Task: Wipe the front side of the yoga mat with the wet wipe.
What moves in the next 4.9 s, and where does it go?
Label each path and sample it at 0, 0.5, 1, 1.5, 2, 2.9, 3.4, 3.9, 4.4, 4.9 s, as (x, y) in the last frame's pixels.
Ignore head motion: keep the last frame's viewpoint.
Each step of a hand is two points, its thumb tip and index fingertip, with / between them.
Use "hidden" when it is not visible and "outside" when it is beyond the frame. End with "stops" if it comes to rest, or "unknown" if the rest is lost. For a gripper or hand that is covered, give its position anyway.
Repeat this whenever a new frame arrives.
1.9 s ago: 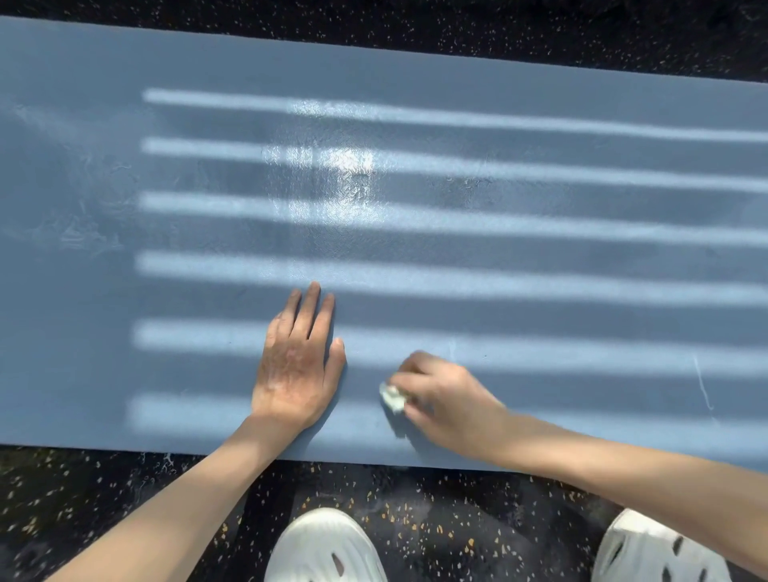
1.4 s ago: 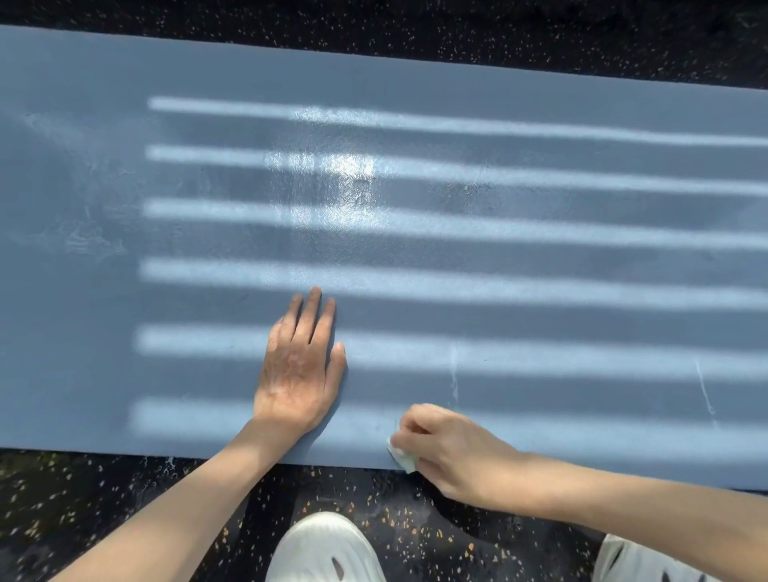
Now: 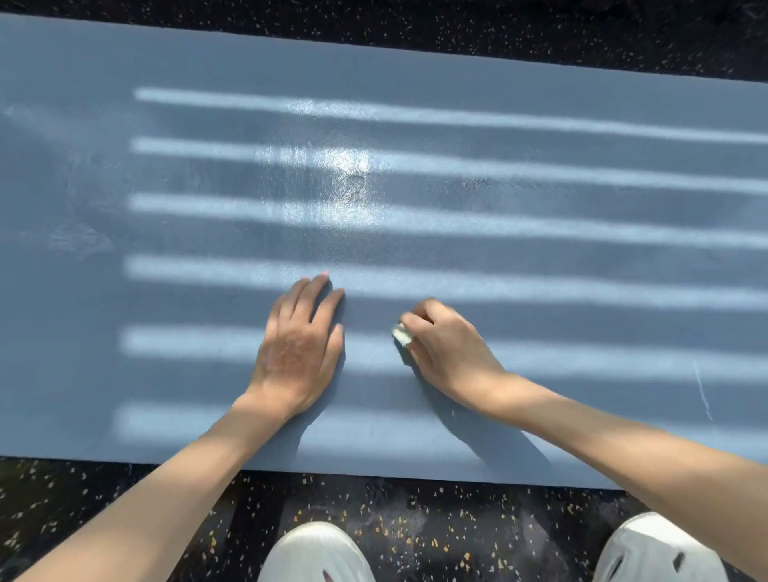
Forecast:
crumpled white wet wipe: (402, 335) (399, 324) (399, 252) (396, 166) (376, 196) (382, 106) (402, 40) (407, 59) (406, 88) (437, 59)
left hand: (335, 323)/(333, 295) (330, 181)/(321, 161) (324, 157)/(316, 142) (325, 161)/(318, 144) (343, 171)/(343, 145) stops
right hand: (409, 333)/(403, 326) (408, 310)/(406, 322) (421, 244)/(404, 249) (410, 161)/(399, 165) (388, 191)/(382, 196) (390, 109)/(385, 121) (414, 47)/(405, 59) (418, 64)/(409, 62) (418, 92)/(412, 98) (453, 63)/(444, 73)

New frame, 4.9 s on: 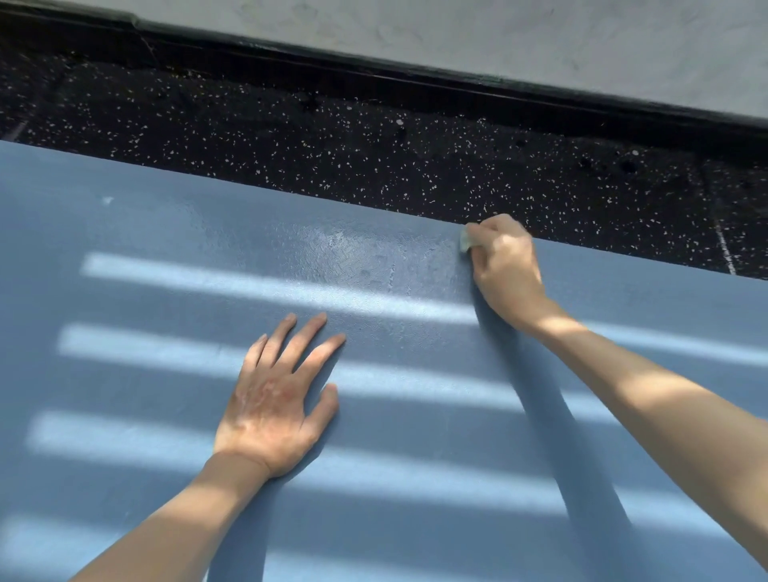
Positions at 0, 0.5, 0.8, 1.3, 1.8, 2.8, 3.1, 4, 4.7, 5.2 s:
crumpled white wet wipe: (466, 241) (487, 241) (473, 276) (470, 281) (475, 272) (474, 335) (471, 363) (472, 404) (446, 497) (470, 543)
left hand: (330, 384)/(339, 339) (331, 384)/(338, 340) (331, 385)/(338, 341) (330, 385)/(337, 340) (331, 384)/(338, 340) (330, 384)/(338, 339) (330, 384)/(338, 339) (332, 382)/(336, 338) (332, 383)/(335, 332) (388, 563)/(364, 484)
right hand: (485, 249)/(472, 257) (500, 244)/(492, 246) (481, 276)/(480, 280) (482, 286)/(475, 294) (487, 277)/(479, 284) (485, 333)/(475, 340) (482, 362)/(471, 366) (487, 409)/(473, 406) (463, 507)/(449, 511) (482, 548)/(466, 538)

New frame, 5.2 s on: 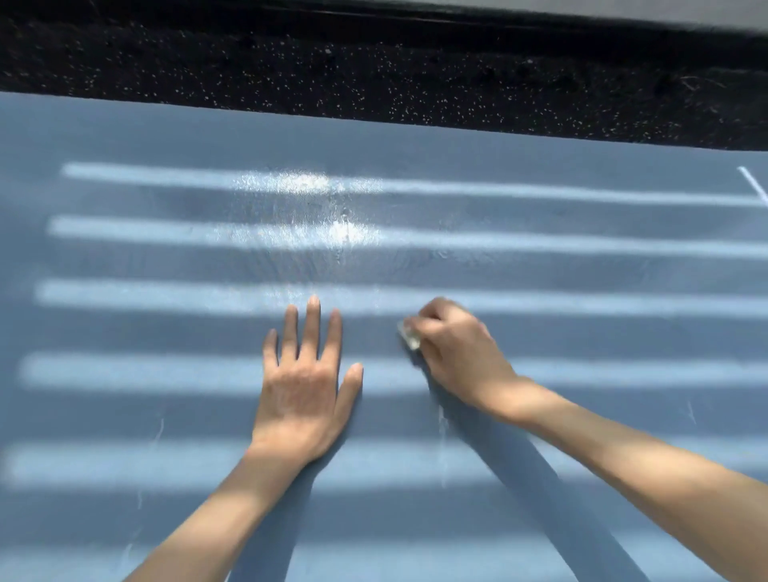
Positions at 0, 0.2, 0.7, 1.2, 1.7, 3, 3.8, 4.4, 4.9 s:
crumpled white wet wipe: (410, 336) (393, 416) (401, 431) (393, 567) outside (440, 529) (443, 331) (445, 258) (424, 275)
left hand: (351, 367)/(327, 321) (351, 367)/(327, 322) (354, 366)/(329, 321) (365, 469)/(348, 410) (367, 472)/(351, 411) (367, 468)/(349, 410) (397, 296)/(391, 263) (404, 223)/(399, 200) (402, 229)/(400, 204)
right hand: (419, 334)/(408, 337) (406, 413)/(399, 421) (416, 433)/(407, 434) (401, 547)/(405, 558) outside (451, 515)/(427, 495) (458, 329)/(452, 333) (453, 259)/(443, 266) (435, 271)/(428, 278)

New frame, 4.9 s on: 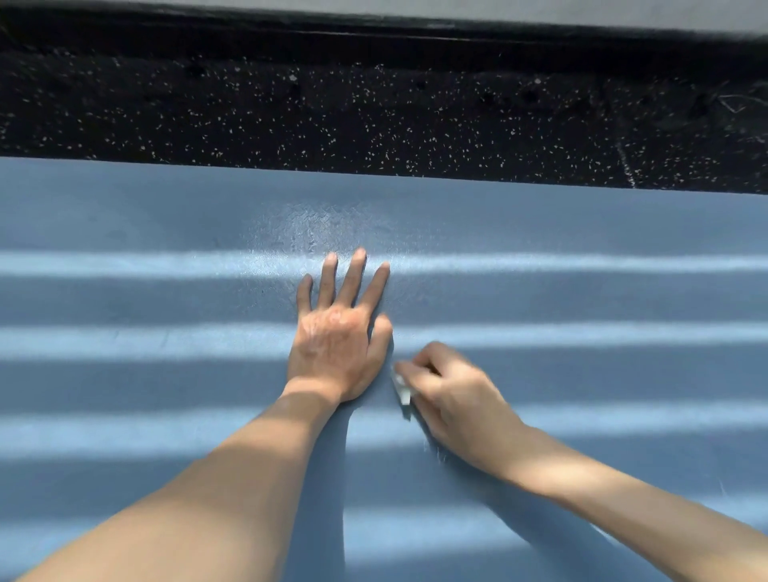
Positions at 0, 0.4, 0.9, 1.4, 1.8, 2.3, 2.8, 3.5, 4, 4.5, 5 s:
crumpled white wet wipe: (402, 388) (416, 280) (407, 254) (429, 172) (438, 204) (458, 186) (438, 276) (459, 272) (441, 359) (450, 320) (455, 405)
right hand: (415, 386)/(408, 388) (426, 274)/(414, 282) (417, 248)/(409, 252) (446, 178)/(430, 191) (454, 213)/(442, 222) (471, 191)/(460, 205) (452, 278)/(439, 281) (469, 276)/(455, 277) (450, 355)/(439, 360) (458, 313)/(453, 321) (466, 394)/(453, 401)

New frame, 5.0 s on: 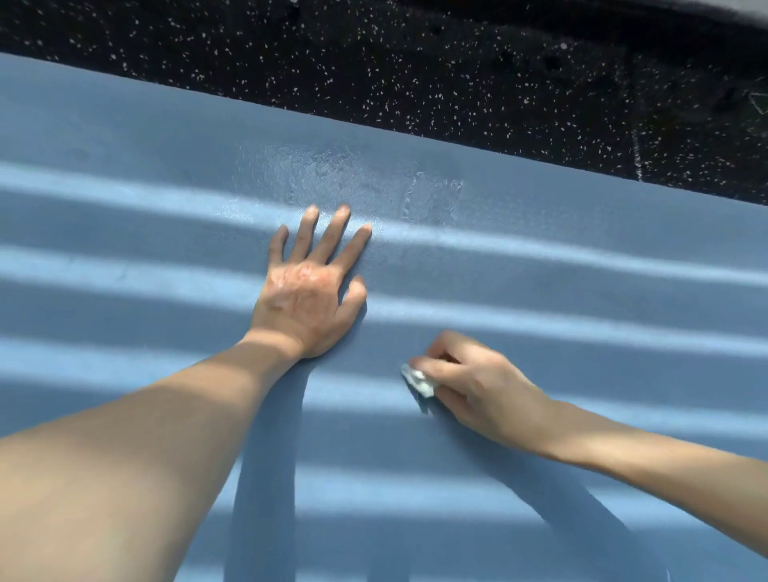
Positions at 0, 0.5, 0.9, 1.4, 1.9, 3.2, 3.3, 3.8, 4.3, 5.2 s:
crumpled white wet wipe: (418, 380) (419, 346) (401, 427) (405, 448) outside outside outside outside outside outside
left hand: (354, 278)/(357, 231) (355, 279)/(359, 230) (354, 280)/(357, 228) (348, 412)/(342, 355) (348, 536)/(337, 471) outside/(343, 527) outside/(343, 530) stops
right hand: (430, 370)/(417, 375) (437, 347)/(419, 342) (420, 432)/(397, 420) (417, 449)/(408, 445) outside outside outside outside outside outside

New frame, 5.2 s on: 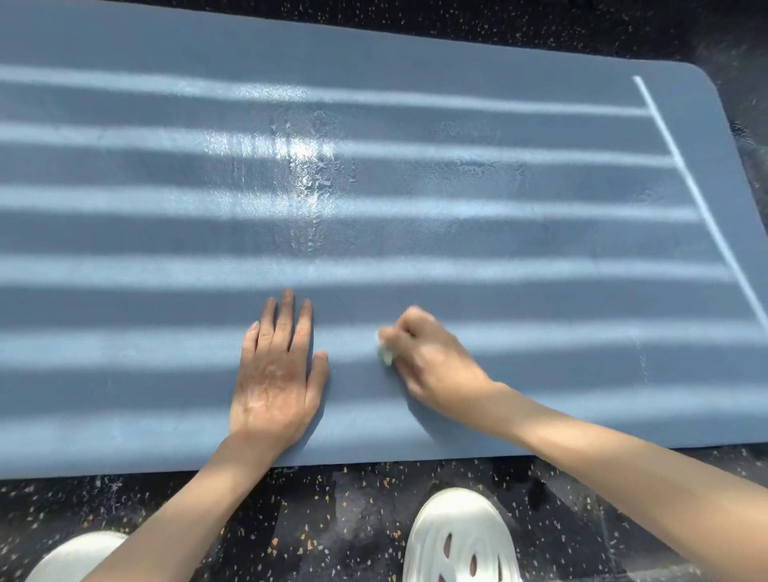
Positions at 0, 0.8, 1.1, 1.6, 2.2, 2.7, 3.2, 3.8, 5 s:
crumpled white wet wipe: (388, 353) (407, 248) (400, 230) (369, 221) (370, 158) (359, 131) (375, 70) (380, 26) (412, 37)
left hand: (318, 351)/(301, 308) (331, 223)/(323, 187) (336, 145)/(324, 107) (336, 133)/(328, 100) (335, 134)/(327, 108) (333, 132)/(324, 108) (333, 134)/(324, 110) (334, 136)/(326, 113) (334, 138)/(327, 115)
right hand: (391, 346)/(387, 345) (417, 252)/(410, 259) (406, 233)/(402, 243) (380, 219)/(373, 223) (380, 157)/(376, 167) (365, 130)/(362, 141) (383, 65)/(378, 73) (389, 28)/(382, 44) (420, 40)/(411, 52)

